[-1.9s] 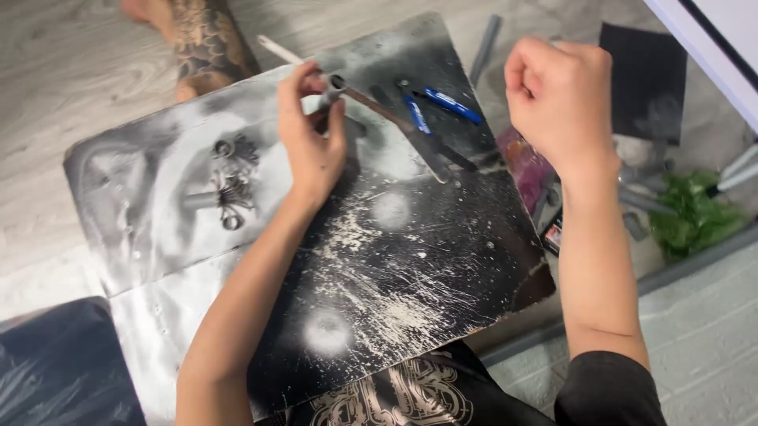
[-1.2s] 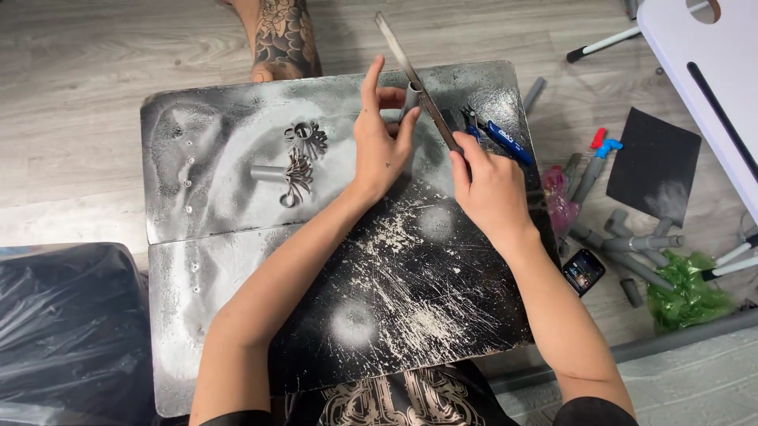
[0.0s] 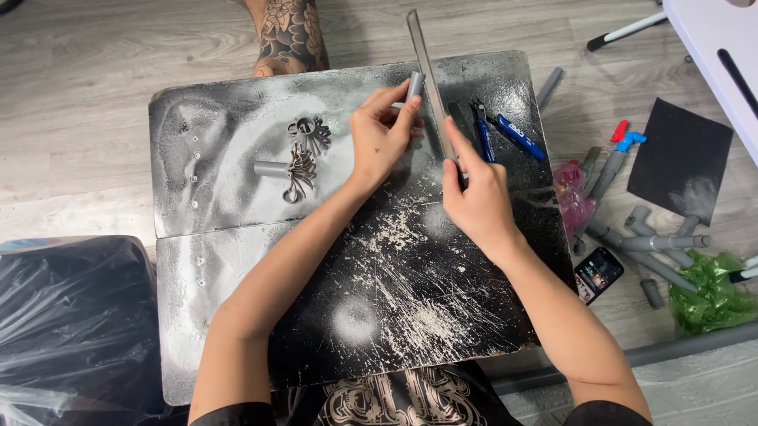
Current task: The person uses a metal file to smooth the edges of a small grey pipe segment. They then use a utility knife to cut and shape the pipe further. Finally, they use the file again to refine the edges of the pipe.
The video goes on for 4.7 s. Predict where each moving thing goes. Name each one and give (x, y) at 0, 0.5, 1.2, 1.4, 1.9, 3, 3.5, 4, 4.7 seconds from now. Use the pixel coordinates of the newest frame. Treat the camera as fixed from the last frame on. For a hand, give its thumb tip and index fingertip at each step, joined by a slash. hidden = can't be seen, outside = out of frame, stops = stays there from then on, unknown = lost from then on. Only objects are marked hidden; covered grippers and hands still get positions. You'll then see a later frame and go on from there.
short grey pipe segment: (413, 92) (422, 90) (433, 101) (429, 100) (410, 90) (96, 126) (139, 124) (299, 96) (387, 88)
long metal blade with black taped handle: (436, 104) (439, 82) (449, 85) (446, 89) (426, 76) (128, 140) (218, 115) (308, 89) (408, 129)
left hand: (416, 97)/(411, 78) (425, 100)/(423, 81) (431, 104)/(432, 87) (434, 111)/(434, 88) (414, 102)/(416, 84) (93, 137)/(98, 117) (143, 131)/(148, 113) (303, 106)/(292, 82) (382, 95)/(385, 75)
right hand: (454, 160)/(446, 119) (454, 149)/(453, 105) (458, 147)/(458, 101) (453, 144)/(454, 96) (438, 149)/(440, 98) (189, 192)/(133, 141) (193, 188)/(155, 133) (342, 173)/(317, 103) (417, 182)/(410, 126)

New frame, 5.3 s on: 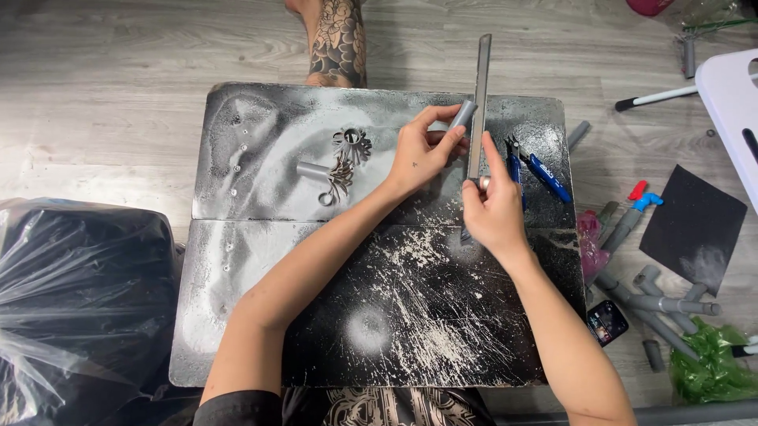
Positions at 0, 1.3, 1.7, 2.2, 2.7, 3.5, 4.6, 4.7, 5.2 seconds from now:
short grey pipe segment: (461, 118) (472, 138) (471, 136) (466, 129) (466, 126) (464, 132) (462, 133) (467, 137) (459, 128)
long metal blade with black taped handle: (476, 140) (491, 134) (489, 137) (473, 153) (478, 134) (477, 130) (476, 139) (481, 139) (472, 143)
left hand: (459, 125)/(463, 104) (470, 141)/(475, 118) (468, 136)/(474, 117) (462, 132)/(467, 116) (462, 130)/(463, 114) (461, 125)/(467, 110) (463, 135)/(468, 112) (466, 141)/(474, 118) (457, 130)/(460, 109)
right hand: (474, 184)/(487, 134) (483, 181)/(501, 131) (481, 183)/(497, 136) (450, 203)/(477, 156) (459, 188)/(485, 140) (465, 190)/(484, 139) (467, 193)/(486, 141) (473, 184)/(494, 133) (463, 197)/(478, 145)

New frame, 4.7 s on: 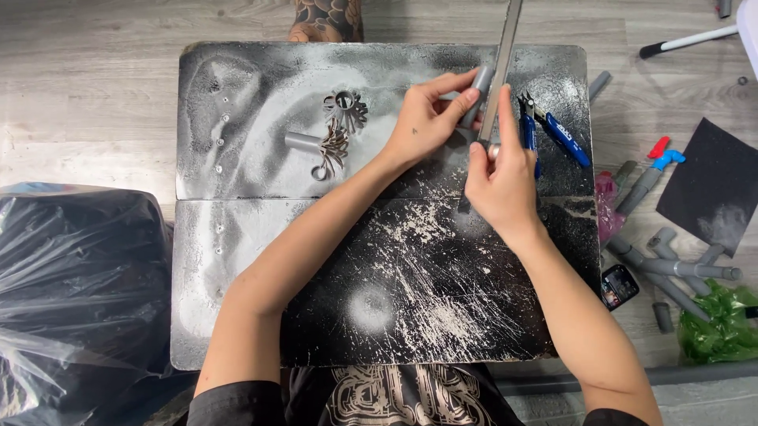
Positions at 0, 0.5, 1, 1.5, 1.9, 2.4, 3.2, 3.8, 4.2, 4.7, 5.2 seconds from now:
short grey pipe segment: (476, 95) (467, 85) (477, 91) (477, 95) (480, 94) (472, 91) (490, 109) (481, 99) (461, 69) hidden hidden
long metal blade with black taped handle: (493, 97) (482, 102) (490, 104) (492, 102) (498, 99) (487, 107) (522, 90) (527, 101) (468, 122) (457, 131) (459, 127)
left hand: (476, 99)/(485, 71) (465, 86)/(469, 61) (477, 93)/(483, 66) (476, 102)/(482, 71) (478, 97)/(489, 71) (473, 94)/(478, 67) (489, 112)/(502, 85) (478, 96)/(495, 71) (483, 54)/(469, 85) (575, 61)/(517, 90) (544, 73)/(518, 61)
right hand: (482, 150)/(508, 90) (470, 165)/(489, 104) (476, 156)/(503, 96) (476, 146)/(501, 87) (485, 151)/(512, 88) (473, 157)/(498, 98) (505, 135)/(543, 77) (513, 141)/(547, 86) (476, 172)/(475, 121) (457, 176)/(452, 158) (450, 180)/(440, 165)

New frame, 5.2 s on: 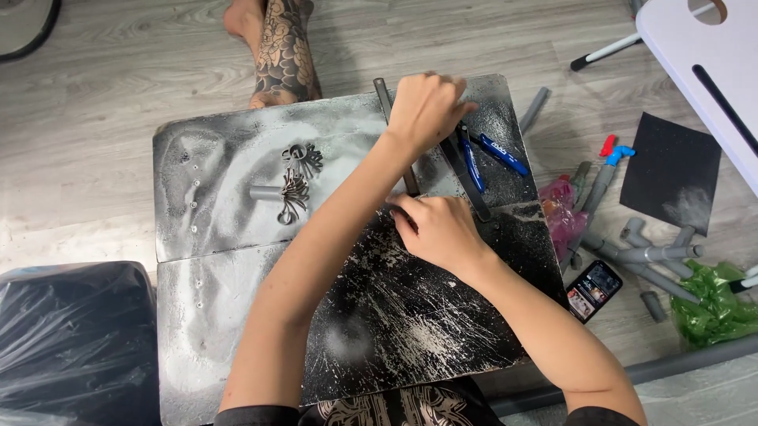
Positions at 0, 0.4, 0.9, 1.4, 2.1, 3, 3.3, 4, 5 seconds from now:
short grey pipe segment: hidden hidden hidden (419, 106) (432, 121) (426, 128) (426, 126) (434, 129) (431, 124)
black emery nail file: (465, 178) (465, 178) (459, 165) (459, 163) (457, 140) (438, 153) (439, 152) (451, 146) (447, 140)
left hand: (473, 103)/(449, 97) (468, 90)/(431, 104) (467, 96)/(437, 100) (428, 112)/(422, 82) (423, 131)/(428, 104) (432, 131)/(424, 129) (432, 130)/(424, 134) stops
right hand: (403, 212)/(391, 200) (434, 180)/(435, 182) (454, 173)/(471, 158) (465, 167)/(471, 167) (466, 145)/(469, 137) (441, 156)/(440, 128) (445, 155)/(443, 128) (455, 147)/(455, 120) (455, 146)/(454, 116)

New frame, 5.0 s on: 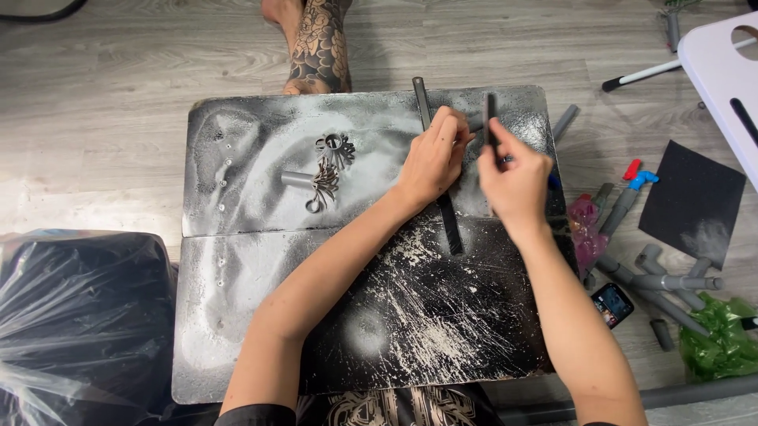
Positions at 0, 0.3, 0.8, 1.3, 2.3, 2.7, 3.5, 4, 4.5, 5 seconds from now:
black emery nail file: (488, 142) (509, 148) (498, 148) (514, 140) (503, 144) (507, 145) (507, 154) (508, 155) (514, 150) (503, 151)
left hand: (470, 130)/(463, 136) (467, 116)/(467, 96) (454, 111)/(467, 107) (458, 112)/(472, 102) (474, 134)/(471, 117) (485, 137)/(481, 108) (481, 140)/(483, 99) (479, 142)/(468, 113) (469, 123)/(457, 84) (479, 131)/(479, 85)
right hand: (489, 149)/(492, 120) (513, 144)/(516, 119) (498, 147)/(500, 121) (513, 142)/(522, 110) (507, 143)/(500, 143) (507, 136)/(503, 148) (506, 143)/(495, 142) (508, 139)/(499, 140) (513, 138)/(511, 134) (500, 145)/(507, 136)

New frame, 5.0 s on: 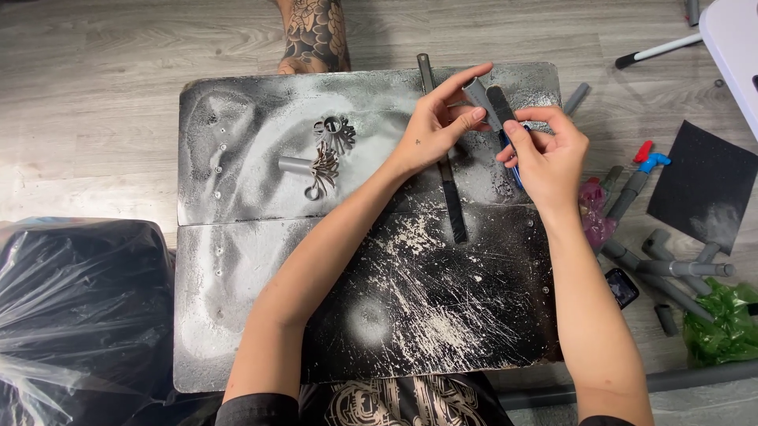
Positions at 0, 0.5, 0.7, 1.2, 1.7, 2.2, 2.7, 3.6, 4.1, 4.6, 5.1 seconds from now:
short grey pipe segment: (482, 103) (486, 105) (486, 106) (485, 104) (484, 106) (445, 82) (426, 72) (461, 83) (462, 90) (465, 83) (474, 92)
black emery nail file: (513, 137) (515, 138) (513, 139) (519, 139) (510, 141) (484, 161) stops
blue-handled flush cutters: (519, 148) (519, 148) (519, 148) (519, 148) (519, 148) (519, 148) (519, 148) (530, 138) (527, 137) (514, 145) (511, 146)
left hand: (486, 114)/(487, 64) (484, 115)/(488, 68) (485, 116)/(489, 71) (483, 112)/(485, 67) (483, 115)/(489, 71) (450, 94)/(432, 78) (437, 79)/(418, 44) (470, 96)/(453, 61) (469, 101)/(457, 65) (461, 93)/(462, 69) (472, 101)/(469, 74)
right hand: (508, 129)/(516, 120) (509, 130)/(514, 123) (507, 130)/(514, 121) (517, 124)/(524, 118) (507, 133)/(517, 126) (508, 131)/(508, 127) (455, 180)/(465, 180) (528, 143)/(544, 126) (518, 129)/(526, 125) (504, 144)/(508, 137) (503, 142)/(506, 139)

